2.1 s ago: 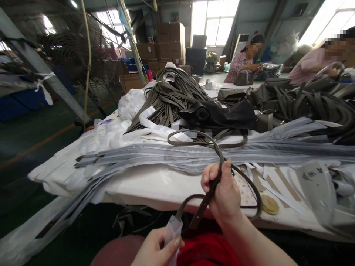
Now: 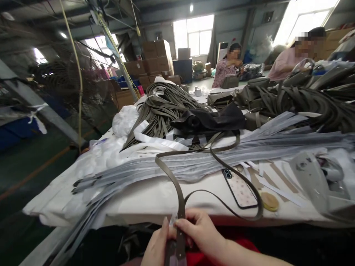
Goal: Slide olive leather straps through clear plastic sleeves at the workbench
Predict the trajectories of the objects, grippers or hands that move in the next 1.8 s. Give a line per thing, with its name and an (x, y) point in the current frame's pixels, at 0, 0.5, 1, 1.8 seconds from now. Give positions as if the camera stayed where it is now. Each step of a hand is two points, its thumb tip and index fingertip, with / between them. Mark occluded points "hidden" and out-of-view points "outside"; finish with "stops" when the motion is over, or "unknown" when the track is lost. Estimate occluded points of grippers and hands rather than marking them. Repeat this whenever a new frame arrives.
clear plastic sleeve: (176, 255) outside (166, 209) (171, 219)
olive leather strap: (177, 188) (191, 201) (180, 157) (182, 160)
left hand: (172, 216)/(188, 248) outside (166, 201)/(177, 198) (170, 191)/(181, 208)
right hand: (175, 221)/(179, 234) (189, 224)/(191, 234) (174, 166)/(172, 174) (177, 173)/(180, 187)

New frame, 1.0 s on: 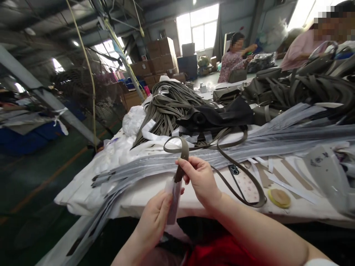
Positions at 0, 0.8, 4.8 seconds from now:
clear plastic sleeve: (173, 201) (177, 210) hidden
olive leather strap: (184, 154) (186, 156) (209, 163)
left hand: (173, 194)/(183, 192) (176, 185)/(187, 200) unknown
right hand: (178, 162)/(177, 169) (181, 168)/(185, 181) (197, 168)/(187, 178)

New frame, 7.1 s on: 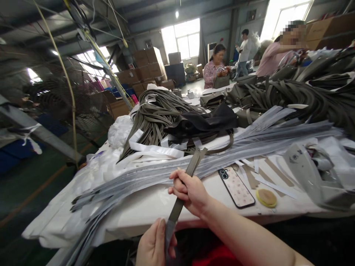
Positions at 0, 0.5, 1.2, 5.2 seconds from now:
clear plastic sleeve: (169, 238) (170, 230) (171, 219) (131, 104)
olive leather strap: (182, 196) (184, 192) (182, 184) (112, 12)
right hand: (179, 167)/(172, 178) (179, 161)/(174, 169) (167, 190)/(158, 203) unknown

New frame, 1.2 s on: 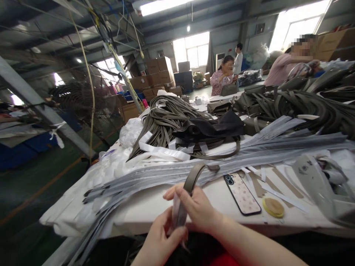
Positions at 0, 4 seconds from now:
clear plastic sleeve: (179, 214) (157, 107)
olive leather strap: (190, 183) (152, 41)
left hand: (183, 221)/(185, 214) outside/(176, 82)

